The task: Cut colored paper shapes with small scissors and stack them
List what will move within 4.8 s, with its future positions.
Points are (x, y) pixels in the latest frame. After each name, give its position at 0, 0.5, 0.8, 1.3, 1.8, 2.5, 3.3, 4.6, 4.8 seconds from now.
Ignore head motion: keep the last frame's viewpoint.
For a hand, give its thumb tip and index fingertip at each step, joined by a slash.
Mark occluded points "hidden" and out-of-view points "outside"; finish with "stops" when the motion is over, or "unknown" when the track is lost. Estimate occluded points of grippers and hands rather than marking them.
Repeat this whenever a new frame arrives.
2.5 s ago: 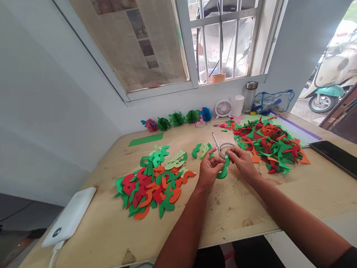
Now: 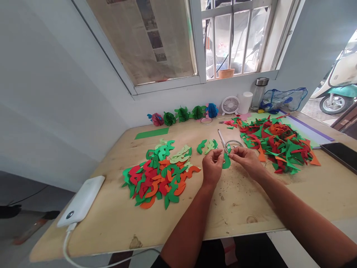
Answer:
left hand: (224, 155)/(223, 150) (226, 155)/(226, 158) (228, 154)/(227, 158) (227, 155)/(224, 157) (230, 155)/(225, 159) stops

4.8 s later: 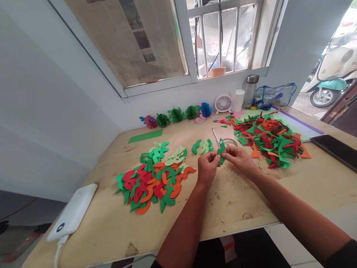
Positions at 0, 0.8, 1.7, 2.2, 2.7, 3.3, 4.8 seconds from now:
green curved paper cutout: (221, 152) (215, 148) (215, 149) (215, 149) (216, 149) (214, 148) (208, 145)
left hand: (222, 155)/(221, 158) (219, 153)/(217, 154) (218, 154)/(218, 156) (218, 154)/(218, 156) (219, 154)/(218, 156) (218, 152)/(217, 155) (216, 151)/(214, 153)
right hand: (221, 154)/(226, 159) (237, 143)/(236, 145) (236, 143)/(233, 142) (233, 144)/(231, 144) (232, 145)/(231, 147) (233, 140)/(232, 142) (216, 150)/(219, 154)

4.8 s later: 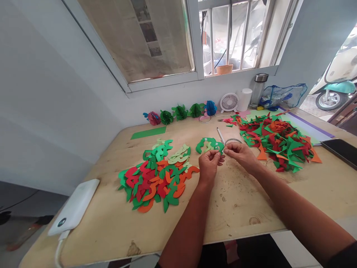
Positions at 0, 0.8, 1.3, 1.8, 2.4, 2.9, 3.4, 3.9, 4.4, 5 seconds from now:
green curved paper cutout: (215, 145) (217, 142) (218, 141) stops

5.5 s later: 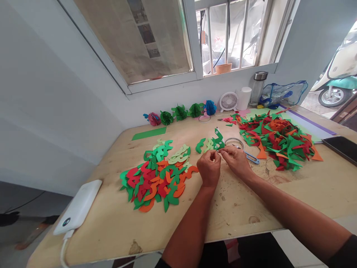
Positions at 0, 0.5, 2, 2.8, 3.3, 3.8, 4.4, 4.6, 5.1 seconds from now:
green curved paper cutout: (218, 139) (220, 139) (223, 139) (222, 139) (223, 140) (214, 146) (213, 145) (214, 147) (222, 152)
left hand: (216, 154)/(219, 154) (217, 154)/(219, 154) (225, 152)/(224, 156) (227, 151)/(227, 159) (223, 150)/(222, 156) (220, 151)/(215, 148) (218, 150)/(213, 151) (219, 150)/(214, 150) (223, 153)/(217, 149)
right hand: (222, 153)/(217, 155) (223, 152)/(218, 155) (225, 145)/(225, 149) (224, 146)/(225, 151) (226, 144)/(227, 152) (223, 152)/(223, 158) (220, 156)/(220, 162) (223, 151)/(221, 156) (224, 149)/(224, 154)

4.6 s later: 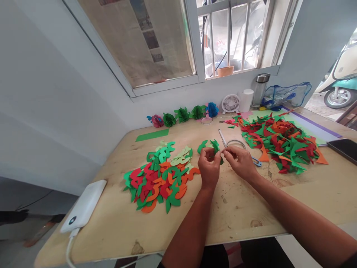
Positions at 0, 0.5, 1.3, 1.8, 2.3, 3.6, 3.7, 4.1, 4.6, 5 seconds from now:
green curved paper cutout: (216, 149) (223, 154) (220, 157) (220, 157) (220, 157) (220, 156) (221, 157) (223, 160) (222, 163) (224, 164)
left hand: (220, 152)/(215, 152) (224, 155)/(219, 151) (224, 154)/(220, 155) (225, 155)/(221, 154) (225, 156)/(220, 155) (225, 155)/(221, 155) (225, 155)/(221, 154) (228, 154)/(222, 155) (223, 152)/(221, 155) (223, 152)/(221, 155)
right hand: (224, 153)/(223, 158) (226, 151)/(226, 157) (238, 141)/(237, 146) (243, 147)/(240, 146) (242, 148)/(240, 148) (229, 148)/(231, 151) (227, 150)/(228, 153) (224, 154)/(226, 157) stops

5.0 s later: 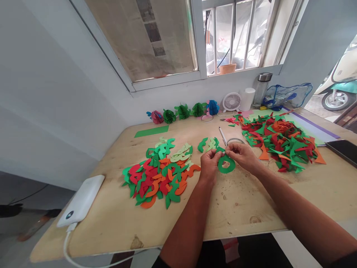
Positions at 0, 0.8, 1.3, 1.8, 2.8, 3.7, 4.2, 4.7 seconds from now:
green curved paper cutout: (225, 162) (228, 163) (229, 163) (229, 162) (227, 162) (222, 154) (222, 154) (227, 158)
left hand: (225, 150)/(222, 153) (227, 151)/(225, 152) (228, 151)/(226, 152) (228, 150)/(227, 152) (225, 150)/(224, 153) (225, 153)/(223, 153) (225, 153)/(223, 153) (226, 159)/(228, 163)
right hand: (225, 152)/(228, 156) (225, 150)/(227, 153) (226, 150)/(226, 153) (227, 150)/(227, 152) (227, 148)/(226, 151) (243, 140)/(241, 142) (241, 146)/(239, 145) (243, 147)/(238, 145)

